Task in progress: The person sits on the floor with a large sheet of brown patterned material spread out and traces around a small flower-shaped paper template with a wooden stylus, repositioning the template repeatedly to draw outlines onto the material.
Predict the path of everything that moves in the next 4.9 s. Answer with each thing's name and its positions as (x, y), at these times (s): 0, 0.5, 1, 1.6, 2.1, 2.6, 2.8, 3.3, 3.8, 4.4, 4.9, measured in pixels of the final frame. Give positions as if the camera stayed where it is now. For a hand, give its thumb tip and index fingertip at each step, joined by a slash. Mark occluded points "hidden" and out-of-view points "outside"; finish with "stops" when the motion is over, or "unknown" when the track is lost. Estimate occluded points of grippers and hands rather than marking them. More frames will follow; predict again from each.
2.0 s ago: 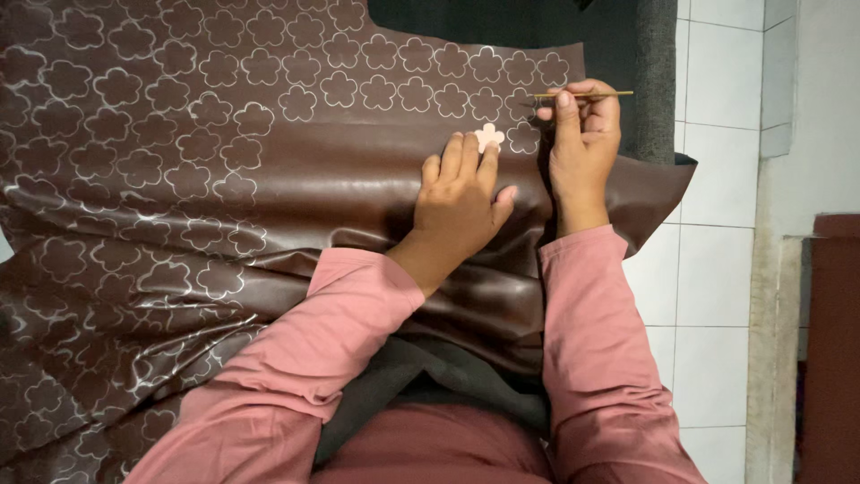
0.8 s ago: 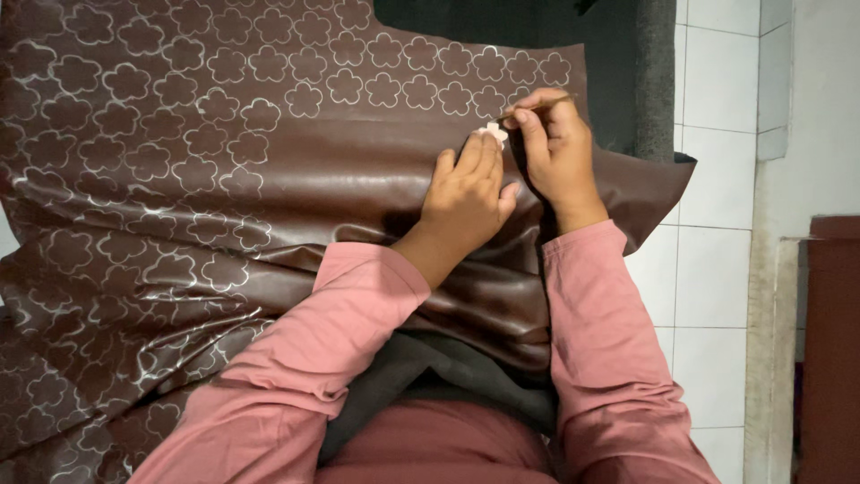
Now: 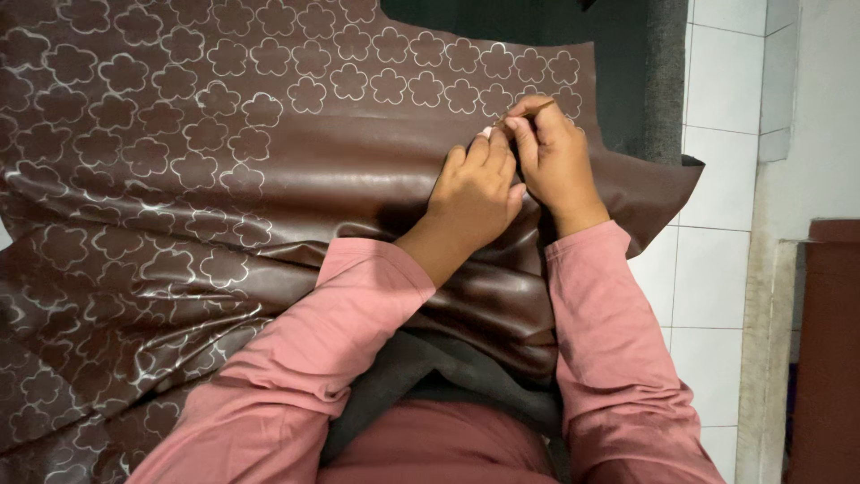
left hand: (521, 192)/(505, 141) (521, 192)/(507, 150) (520, 189)/(507, 140) (512, 172)/(502, 148) (493, 134)/(489, 131) (492, 126)/(489, 117) (493, 123)/(489, 115) (491, 125)/(490, 113) (491, 125)/(490, 118) (492, 126)/(493, 121) (497, 114)/(502, 98)
right hand: (515, 116)/(517, 111) (515, 116)/(517, 113) (516, 112)/(520, 108) (521, 111)/(526, 107) (526, 114)/(530, 111) (530, 112)/(532, 109) (532, 114)/(535, 110) (521, 121)/(525, 119) (523, 123)/(528, 120) (513, 127)/(517, 124) (510, 114)/(518, 111)

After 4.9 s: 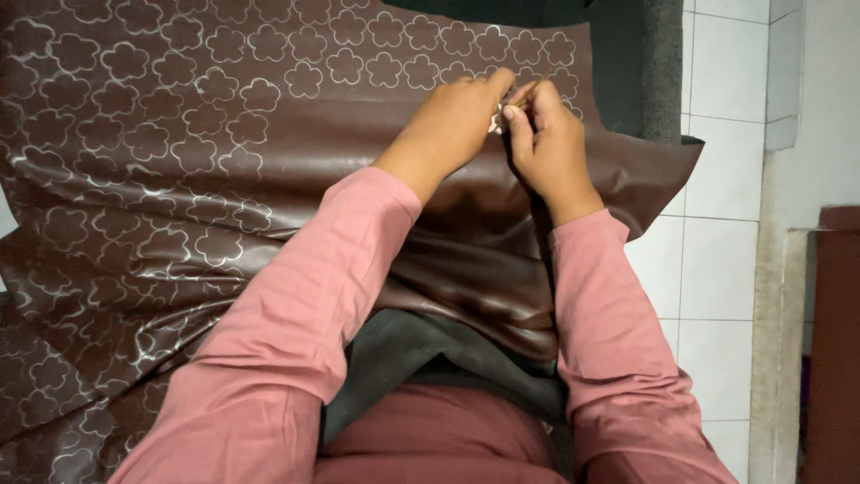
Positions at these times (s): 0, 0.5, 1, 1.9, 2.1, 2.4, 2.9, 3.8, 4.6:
small pale flower-shaped paper template: (494, 122) (494, 122) (494, 122) (494, 122) (494, 122) (494, 122) (494, 122) (497, 120) (455, 119)
thin wooden stylus: (517, 101) (518, 106) (518, 105) (518, 98) (516, 99) (517, 100) (521, 96) (594, 74) (593, 72)
left hand: (497, 106)/(501, 90) (494, 114)/(500, 89) (489, 112)/(493, 93) (484, 128)/(481, 44) (485, 132)/(479, 46) (485, 132)/(476, 46) (483, 130)/(472, 54) (493, 134)/(487, 109) (451, 126)/(452, 111)
right hand: (509, 105)/(517, 101) (505, 114)/(512, 113) (503, 111)/(507, 109) (504, 105)/(508, 104) (501, 106)/(505, 104) (501, 104)/(505, 102) (506, 100)/(511, 97) (593, 68)/(590, 69) (591, 67)/(590, 67)

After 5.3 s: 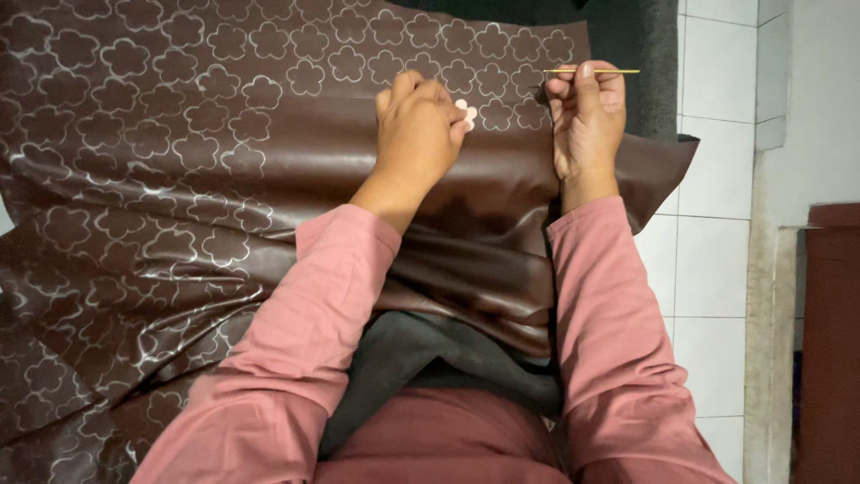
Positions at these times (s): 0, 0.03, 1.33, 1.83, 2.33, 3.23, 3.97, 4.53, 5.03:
thin wooden stylus: (591, 71) (592, 71) (572, 60) (545, 67) (510, 83) (574, 68) (577, 70) (530, 83) (507, 89)
left hand: (466, 128)/(465, 118) (465, 128)/(465, 118) (503, 190)/(471, 115) (498, 193)/(467, 109) (495, 199)/(462, 112) (448, 127)/(463, 67) (461, 128)/(461, 78) (489, 173)/(464, 117) (501, 186)/(468, 116)
right hand: (590, 66)/(589, 66) (590, 65)/(588, 66) (551, 58)/(561, 54) (533, 68)/(538, 66) (499, 86)/(502, 80) (571, 64)/(570, 63) (577, 66)/(576, 67) (517, 81)/(522, 76) (495, 92)/(500, 86)

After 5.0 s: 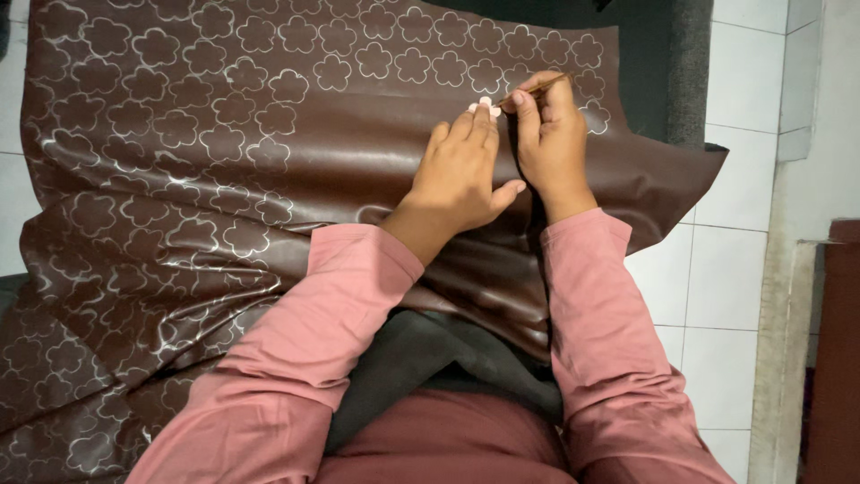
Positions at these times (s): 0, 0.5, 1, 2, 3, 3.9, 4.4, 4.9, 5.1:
thin wooden stylus: (531, 90) (528, 89) (524, 92) (527, 95) (520, 100) (552, 70) (531, 77) (526, 79) (521, 81)
left hand: (519, 187)/(489, 115) (517, 189)/(493, 115) (488, 121)/(485, 123) (480, 116)/(484, 121) (477, 112)/(483, 112) (472, 115)/(482, 116) (527, 180)/(489, 118) (527, 192)/(490, 114) (528, 195)/(490, 116)
right hand: (519, 92)/(524, 87) (513, 92)/(518, 89) (509, 92)/(515, 91) (517, 95)/(523, 93) (511, 102)/(519, 103) (536, 65)/(542, 63) (514, 84)/(519, 81) stops

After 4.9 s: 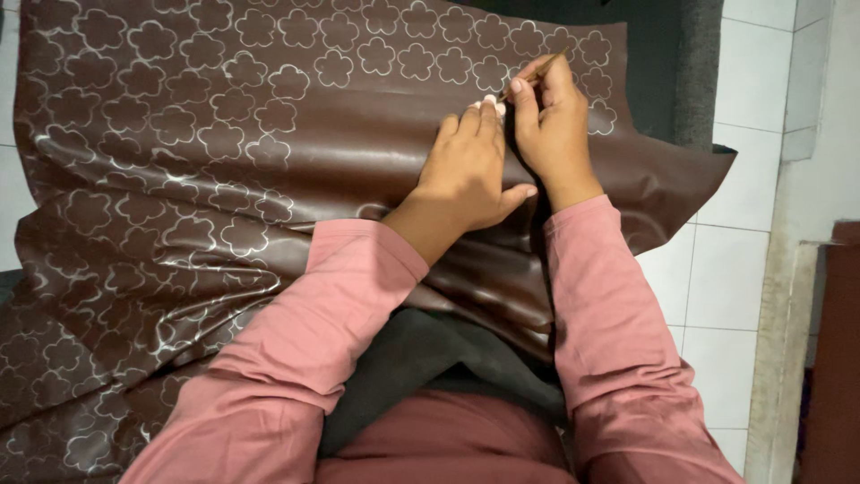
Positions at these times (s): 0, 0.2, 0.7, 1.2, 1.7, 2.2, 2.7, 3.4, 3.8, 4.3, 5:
thin wooden stylus: (531, 75) (526, 77) (526, 78) (521, 79) (512, 71) (516, 73) (516, 77) (520, 79) (515, 81) (507, 83) (552, 75)
left hand: (530, 190)/(493, 110) (531, 193)/(494, 112) (535, 206)/(497, 115) (535, 211)/(494, 120) (532, 210)/(494, 123) (525, 214)/(495, 122) (524, 219)/(494, 129) (524, 218)/(496, 125) (526, 217)/(497, 127) (525, 218)/(494, 129) (481, 123)/(497, 62)
right hand: (518, 81)/(524, 78) (516, 80)/(522, 79) (512, 80)/(517, 78) (506, 85)/(513, 81) (503, 75)/(510, 72) (505, 78)/(513, 73) (506, 78)/(512, 75) (507, 81)/(513, 78) (502, 84)/(507, 81) (495, 87)/(498, 83) (539, 74)/(549, 68)

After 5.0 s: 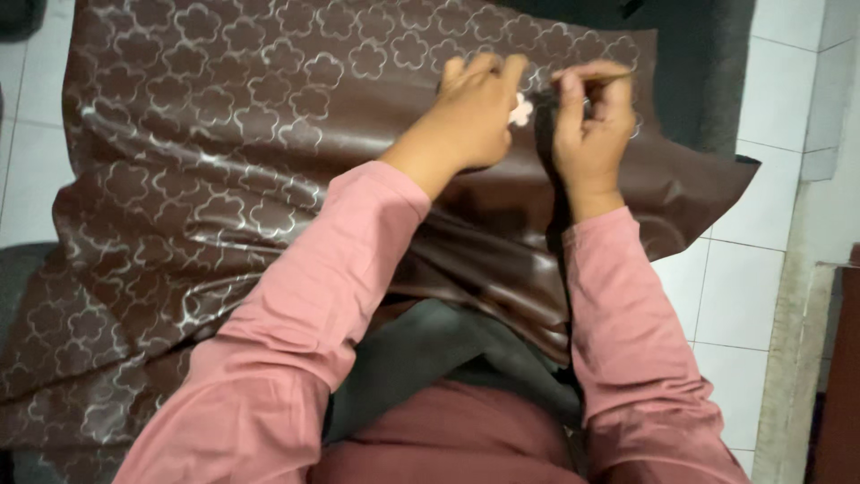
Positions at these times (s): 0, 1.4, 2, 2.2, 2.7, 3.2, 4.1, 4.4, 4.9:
thin wooden stylus: (580, 81) (544, 103) (540, 105) (540, 105) (541, 104) (549, 99) (553, 99) (555, 97) (563, 94)
left hand: (505, 125)/(525, 66) (499, 103)/(520, 68) (507, 103)/(519, 70) (509, 94)/(517, 71) (508, 98)/(515, 72) (510, 97)/(518, 72) (512, 108)/(515, 112) (511, 111)/(515, 116) (508, 110)/(515, 120)
right hand: (567, 79)/(577, 74) (525, 104)/(532, 100) (524, 105)/(530, 101) (521, 106)/(530, 103) (523, 108)/(532, 104) (530, 106)/(537, 102) (535, 103)/(545, 99) (538, 102)/(548, 98) (547, 95)/(557, 93)

